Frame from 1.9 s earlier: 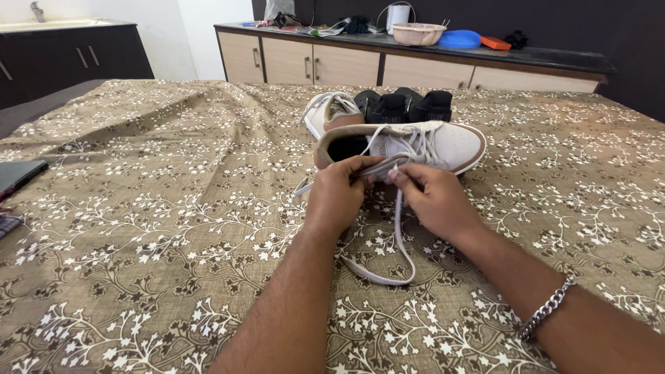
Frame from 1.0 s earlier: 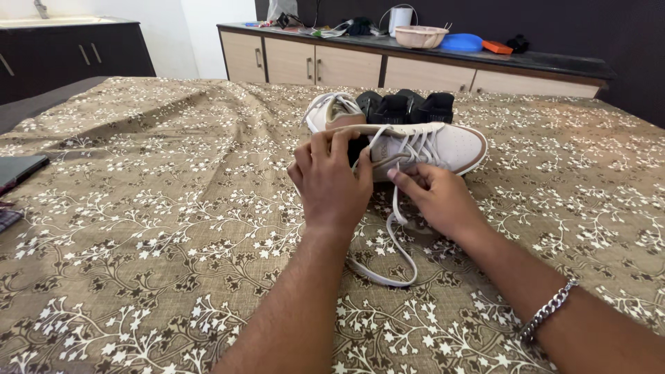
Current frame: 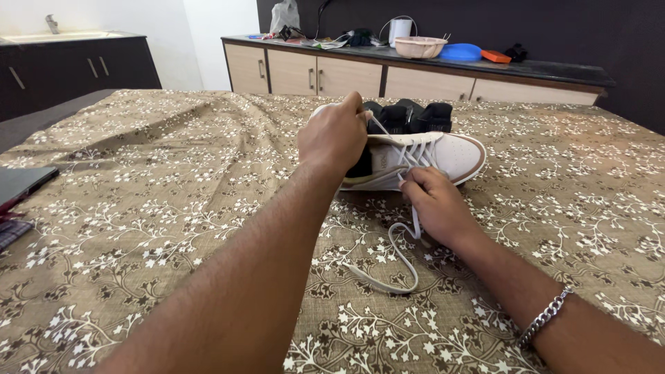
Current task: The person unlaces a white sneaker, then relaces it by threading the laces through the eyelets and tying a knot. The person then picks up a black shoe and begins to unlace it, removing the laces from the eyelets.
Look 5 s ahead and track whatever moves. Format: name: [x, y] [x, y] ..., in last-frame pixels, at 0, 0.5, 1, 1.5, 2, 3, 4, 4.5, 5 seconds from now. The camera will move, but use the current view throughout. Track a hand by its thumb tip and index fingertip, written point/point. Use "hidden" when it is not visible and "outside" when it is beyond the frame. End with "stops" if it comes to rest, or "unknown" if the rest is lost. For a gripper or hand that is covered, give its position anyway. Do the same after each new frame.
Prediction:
white sneaker with tan heel: [400, 161] [400, 161] [399, 164] [402, 189] [405, 140] [404, 150] [374, 133] stops
white shoelace: [407, 159] [409, 155] [413, 153] [411, 163] [415, 137] [404, 150] [373, 108] [367, 109] [365, 111]
left hand: [369, 111]/[358, 118] [369, 151]/[378, 116] [373, 136]/[377, 134] [388, 166]/[374, 163] [364, 130]/[364, 135] [366, 130]/[374, 116] [354, 120]/[341, 113] [351, 131]/[343, 109] [369, 139]/[345, 129]
right hand: [404, 184]/[411, 196] [392, 190]/[403, 195] [409, 174]/[404, 178] [439, 151]/[423, 164] [416, 161]/[408, 165] [395, 178]/[392, 191] [439, 147]/[414, 154] [438, 149]/[416, 159] [448, 147]/[428, 163]

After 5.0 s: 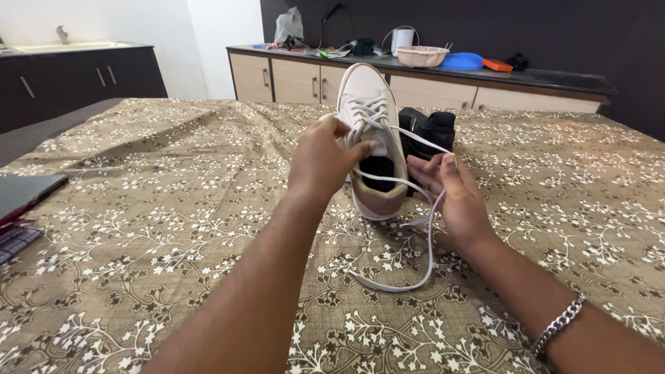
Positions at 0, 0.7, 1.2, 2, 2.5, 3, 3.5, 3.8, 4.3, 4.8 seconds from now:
white shoelace: [369, 117] [369, 116] [368, 116] [366, 119] [370, 92] [385, 100] [391, 96] [383, 92] [372, 115] [366, 122]
left hand: [372, 145]/[348, 135] [215, 130]/[224, 151] [304, 161]/[299, 175] [334, 98]/[321, 107] [387, 61]/[380, 45] [372, 109]/[372, 93] [385, 111]/[375, 109] [366, 94]/[359, 86] [304, 76]/[303, 70] [219, 135]/[219, 128]
right hand: [451, 154]/[431, 169] [571, 152]/[546, 155] [465, 160]/[474, 166] [483, 94]/[465, 108] [364, 115]/[363, 114] [399, 79]/[396, 101] [416, 58]/[409, 77] [414, 62]/[403, 87] [460, 74]/[452, 91] [472, 112]/[457, 119]

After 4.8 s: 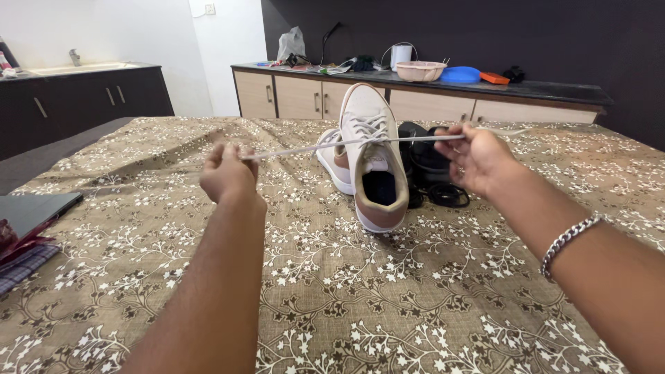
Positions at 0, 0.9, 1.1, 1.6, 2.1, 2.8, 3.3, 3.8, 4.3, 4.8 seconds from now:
white shoelace: [369, 139] [373, 139] [372, 139] [374, 137] [375, 118] [386, 121] stops
left hand: [231, 153]/[231, 146] [358, 156]/[357, 161] [341, 141]/[354, 153] [308, 106]/[326, 116] [367, 101]/[376, 87] [380, 121]/[381, 113] [385, 131]/[377, 116] [379, 125]/[383, 121] [384, 126]/[376, 121] [382, 114]/[389, 110]
right hand: [469, 128]/[455, 135] [401, 158]/[401, 163] [410, 151]/[409, 154] [425, 126]/[408, 139] [397, 101]/[382, 113] [400, 114]/[384, 110] [395, 118]/[387, 124] [399, 118]/[391, 122] [397, 124]/[396, 119] [398, 126]/[395, 121]

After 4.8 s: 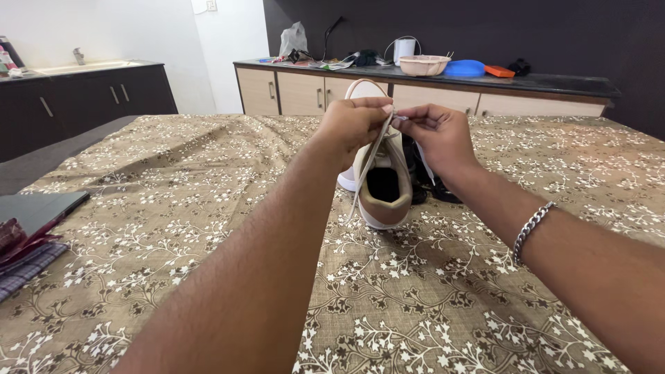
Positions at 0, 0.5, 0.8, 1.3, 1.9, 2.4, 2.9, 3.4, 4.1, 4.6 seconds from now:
white sneaker with tan heel: [380, 157] [380, 157] [380, 157] [380, 157] [380, 157] [377, 155] [335, 117] [302, 98] [307, 144] [299, 123]
white shoelace: [390, 123] [379, 124] [376, 126] [375, 131] [374, 128] [373, 135] [317, 96] [290, 78] [299, 120] [288, 104]
black shoe: hidden hidden hidden hidden hidden [400, 148] [400, 148] [382, 136] [379, 137] [377, 124]
left hand: [384, 110]/[391, 106] [359, 108]/[359, 107] [345, 113]/[345, 116] [334, 108]/[335, 110] [338, 119]/[334, 122] [399, 239]/[376, 186] [372, 188]/[344, 168] [339, 160]/[310, 142] [326, 180]/[297, 145] [326, 165]/[299, 138]
right hand: [401, 122]/[398, 117] [414, 118]/[414, 117] [427, 123]/[426, 129] [423, 138]/[427, 143] [428, 141]/[429, 146] [433, 177]/[430, 182] [426, 167]/[430, 168] [386, 162]/[409, 115] [386, 167]/[411, 125] [390, 155]/[419, 126]

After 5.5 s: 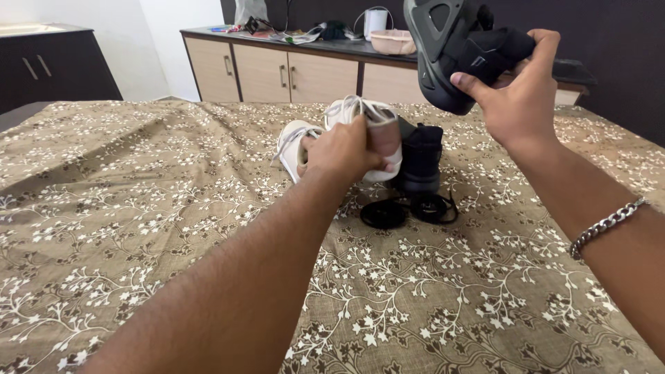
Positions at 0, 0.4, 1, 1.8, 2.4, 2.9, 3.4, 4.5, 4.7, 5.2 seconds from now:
white sneaker with tan heel: [369, 135] [366, 159] stops
white shoelace: [351, 106] [353, 131] [355, 137] [357, 147] stops
black shoe: [462, 50] [454, 67] [393, 111] [346, 94] [417, 185] [417, 217] [404, 226] [388, 236] [387, 235] [386, 224]
black shoelace: [383, 214] [383, 214] [383, 214] [382, 215] [354, 267] [351, 300] [358, 284] [463, 190] [457, 200] [459, 200]
left hand: [392, 171]/[362, 136] [382, 198]/[360, 152] [406, 115]/[363, 125] [289, 147]/[280, 96] [343, 170]/[355, 146] [362, 165]/[362, 164] [337, 217]/[311, 170] [345, 244]/[277, 185] [339, 262]/[280, 179] [334, 249]/[280, 191]
right hand: [458, 76]/[520, 40] [453, 98]/[507, 64] [400, 189]/[436, 164] [365, 243]/[394, 207] [359, 296]/[341, 267] [362, 332]/[338, 301] [367, 320]/[348, 290] [467, 200]/[455, 196] [451, 210]/[444, 210] [455, 206]/[450, 208]

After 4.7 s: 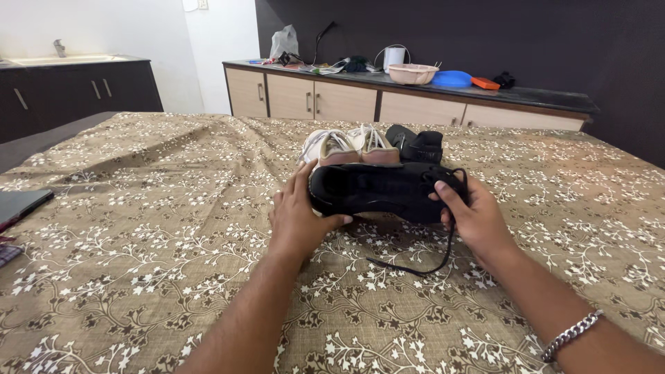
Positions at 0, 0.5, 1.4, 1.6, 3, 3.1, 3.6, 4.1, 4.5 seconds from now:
black shoelace: [450, 187] [452, 188] [473, 172] [537, 170] [527, 226] [534, 229] [525, 230] [519, 231] [520, 229]
left hand: [351, 223]/[310, 157] [348, 212]/[309, 168] [437, 241]/[433, 243] [386, 206]/[393, 217] [403, 218]/[400, 202] [392, 210]/[393, 199] [397, 224]/[392, 203] [391, 214]/[389, 207] [393, 222]/[370, 215]
right hand: [439, 185]/[436, 188] [444, 183]/[441, 188] [475, 164]/[466, 170] [536, 162]/[541, 162] [440, 210]/[440, 216] [458, 203]/[460, 209] [428, 208]/[422, 187] [402, 222]/[393, 213] [402, 230]/[391, 219]

